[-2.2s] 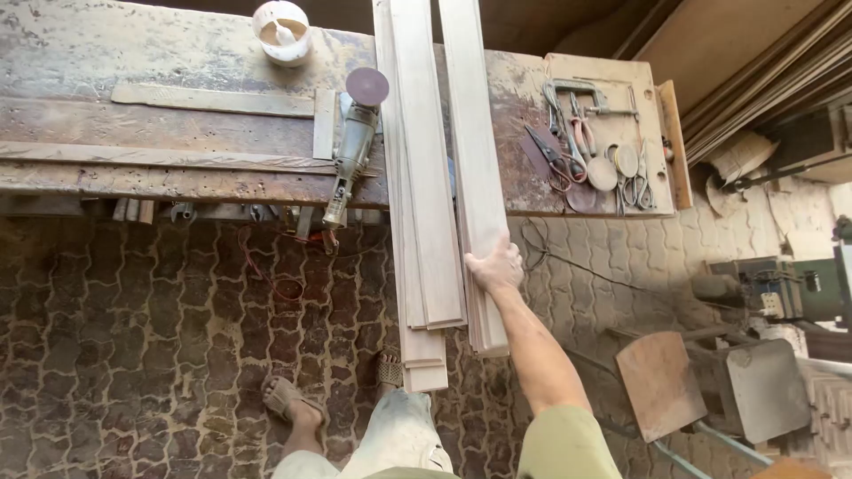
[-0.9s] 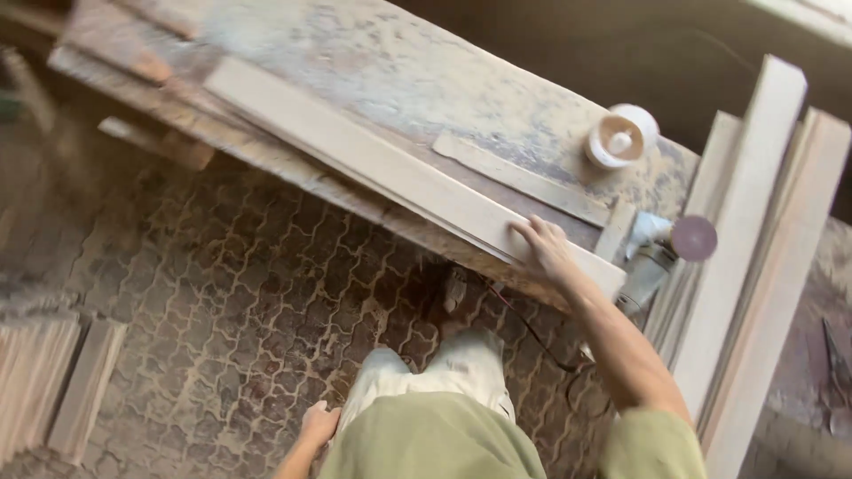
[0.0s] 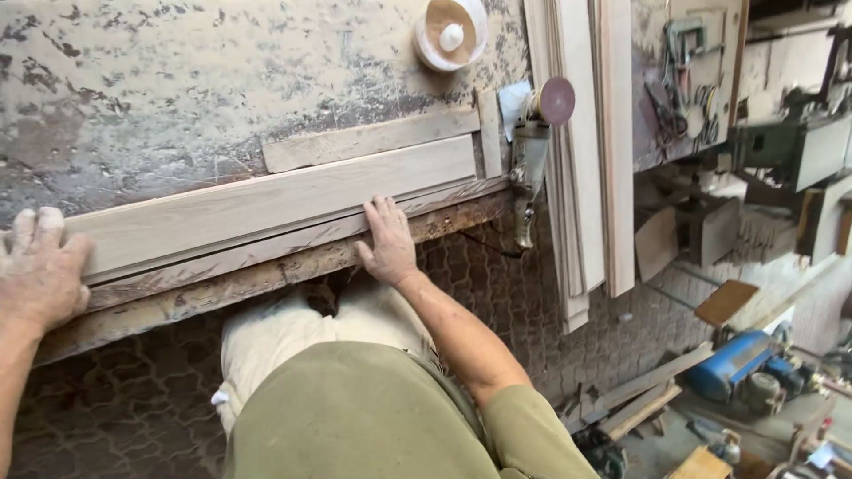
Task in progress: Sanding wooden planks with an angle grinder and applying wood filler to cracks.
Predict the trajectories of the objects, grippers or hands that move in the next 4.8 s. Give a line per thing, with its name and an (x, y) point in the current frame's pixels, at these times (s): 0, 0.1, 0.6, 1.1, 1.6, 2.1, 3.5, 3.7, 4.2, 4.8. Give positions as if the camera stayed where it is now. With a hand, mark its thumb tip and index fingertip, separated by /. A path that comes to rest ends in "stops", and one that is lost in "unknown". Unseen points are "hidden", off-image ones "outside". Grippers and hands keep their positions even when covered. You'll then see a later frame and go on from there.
long pale wooden plank: (200, 220) (186, 217) (210, 214) (217, 220) stops
angle grinder with sanding disc: (530, 157) (530, 157) (530, 157) (530, 157) (523, 166) (326, 302) outside outside (120, 311) (451, 200)
left hand: (79, 287)/(79, 246) (79, 288)/(74, 253) (109, 270)/(90, 243) (282, 301)/(258, 289) (426, 287)/(401, 267) (322, 327)/(320, 286) outside outside (175, 321)/(80, 330) (465, 228)/(425, 206)
right hand: (360, 244)/(368, 202) (361, 240)/(369, 198) (383, 229)/(408, 183) (499, 162)/(544, 142) (516, 192)/(518, 175) (400, 336)/(379, 289) (148, 371)/(97, 327) (270, 261)/(265, 202) (341, 250)/(334, 207) (477, 198)/(502, 163)

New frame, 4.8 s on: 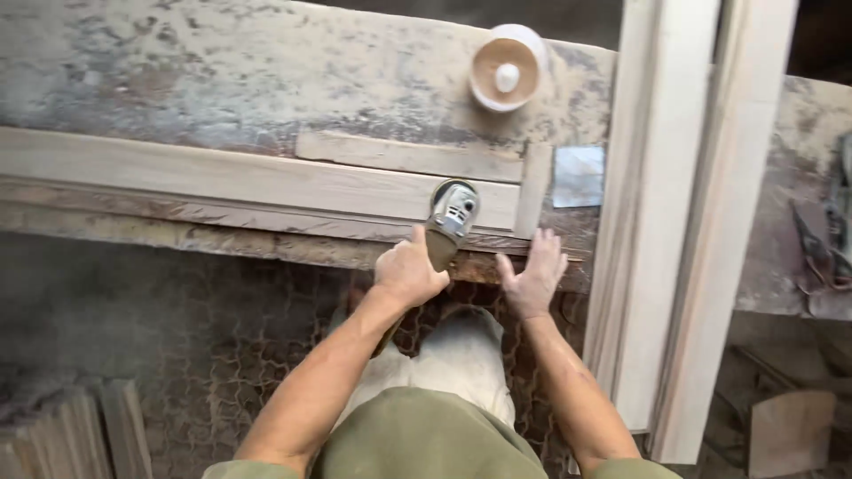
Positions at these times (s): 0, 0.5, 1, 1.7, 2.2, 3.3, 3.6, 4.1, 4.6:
angle grinder with sanding disc: (442, 239) (307, 226) (453, 237) outside (270, 231) outside (128, 233) (459, 252) (110, 236)
left hand: (444, 273)/(415, 236) (334, 259)/(286, 232) (449, 273)/(424, 232) (7, 212)/outside (288, 263)/(248, 231) (4, 236)/outside (154, 259)/(113, 247) (445, 283)/(435, 243) (127, 264)/(103, 246)
right hand: (496, 257)/(537, 229) (502, 242)/(530, 219) (513, 235)/(538, 215) (521, 222)/(538, 212) (518, 224)/(536, 215) (513, 217)/(555, 213) (517, 208)/(556, 209) (518, 198)/(547, 206) (516, 206)/(557, 209)

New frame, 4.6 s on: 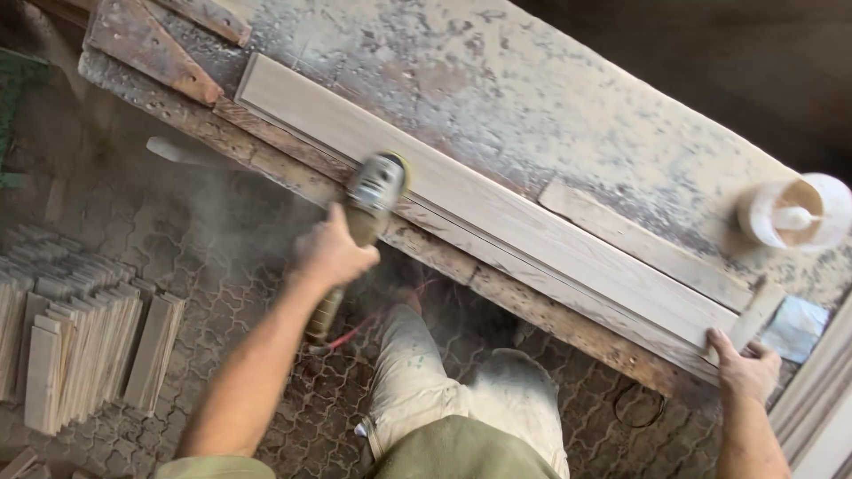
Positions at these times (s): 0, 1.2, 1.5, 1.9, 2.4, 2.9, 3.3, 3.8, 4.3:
long pale wooden plank: (486, 213) (486, 213) (486, 213) (486, 213) (486, 213) (486, 213) (503, 224) (478, 422) outside
angle grinder with sanding disc: (362, 220) (712, 420) outside outside (795, 387) (788, 369) (773, 378) stops
left hand: (365, 251)/(343, 222) (677, 430)/(670, 397) outside outside (478, 452)/(467, 426) (510, 321)/(494, 293) (518, 217)/(498, 185) unknown
right hand: (712, 328)/(752, 348) (653, 478)/(645, 441) outside outside (709, 451)/(712, 450) (710, 432)/(729, 439) outside outside/(480, 475) outside

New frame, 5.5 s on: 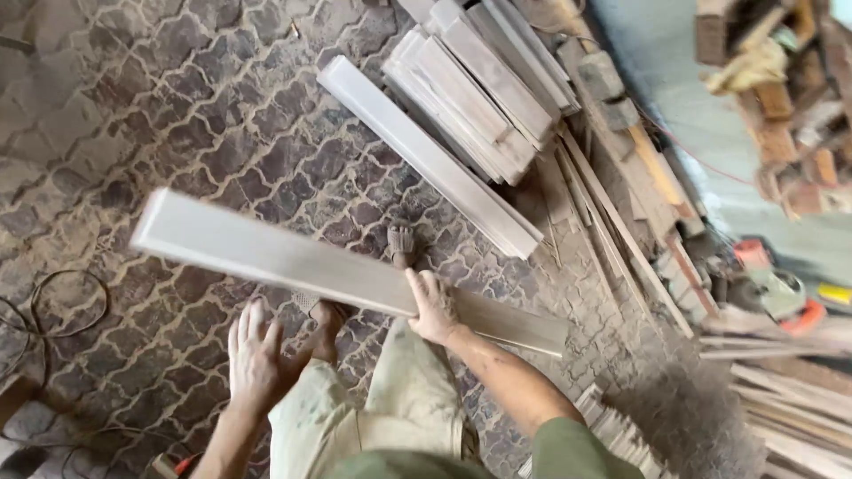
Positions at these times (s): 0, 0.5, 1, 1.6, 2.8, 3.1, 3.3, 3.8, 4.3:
long pale wooden plank: (353, 279) (400, 155) (418, 148) (351, 169) hidden hidden hidden hidden hidden
left hand: (312, 348)/(282, 341) (365, 400)/(335, 402) (376, 357)/(359, 372) (352, 414)/(343, 415) outside outside outside outside outside
right hand: (411, 312)/(408, 269) (440, 204)/(445, 168) (429, 210)/(438, 180) (365, 245)/(366, 225) outside outside outside outside outside

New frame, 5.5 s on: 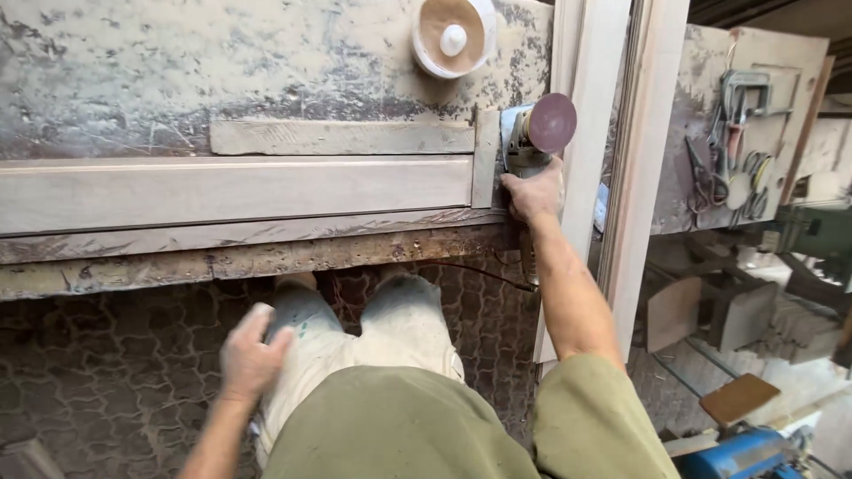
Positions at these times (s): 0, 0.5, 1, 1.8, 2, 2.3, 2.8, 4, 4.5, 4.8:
angle grinder with sanding disc: (530, 166) (454, 248) (528, 183) stops
small white glue bottle: (453, 40) (453, 40) (453, 40) (478, 253) (466, 249) (454, 234) (454, 212) (392, 220) (359, 227) (344, 230)
left hand: (284, 328)/(266, 302) (427, 302)/(407, 279) (470, 90)/(450, 74) (476, 259)/(469, 265) (468, 259)/(457, 263) (457, 239)/(449, 236) (465, 216)/(444, 226) (404, 224)/(387, 237) (370, 230)/(355, 242) (355, 231)/(342, 243)
right hand: (503, 175)/(544, 151) (441, 262)/(455, 226) (505, 193)/(547, 174) (456, 271)/(465, 232) (442, 268)/(443, 240) (445, 246)/(444, 227) (453, 230)/(480, 196) stops

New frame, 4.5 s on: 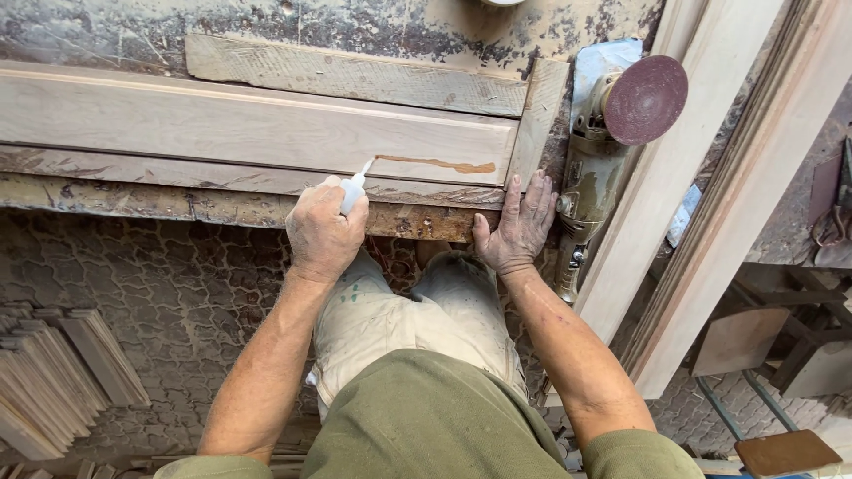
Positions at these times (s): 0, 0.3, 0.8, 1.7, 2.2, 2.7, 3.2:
small white glue bottle: (351, 193) (333, 194) (374, 190) (468, 197) (320, 193) outside (262, 2)
left hand: (367, 198)/(346, 210) (349, 197)/(331, 208) (385, 198)/(366, 208) (479, 208)/(459, 209) (340, 202)/(326, 194) outside (279, 69)/(270, 86)
right hand: (473, 215)/(514, 177) (473, 214)/(512, 177) (473, 213)/(514, 177) (471, 212)/(512, 176) (474, 215)/(514, 181) (475, 257)/(473, 281) (510, 316)/(509, 302)

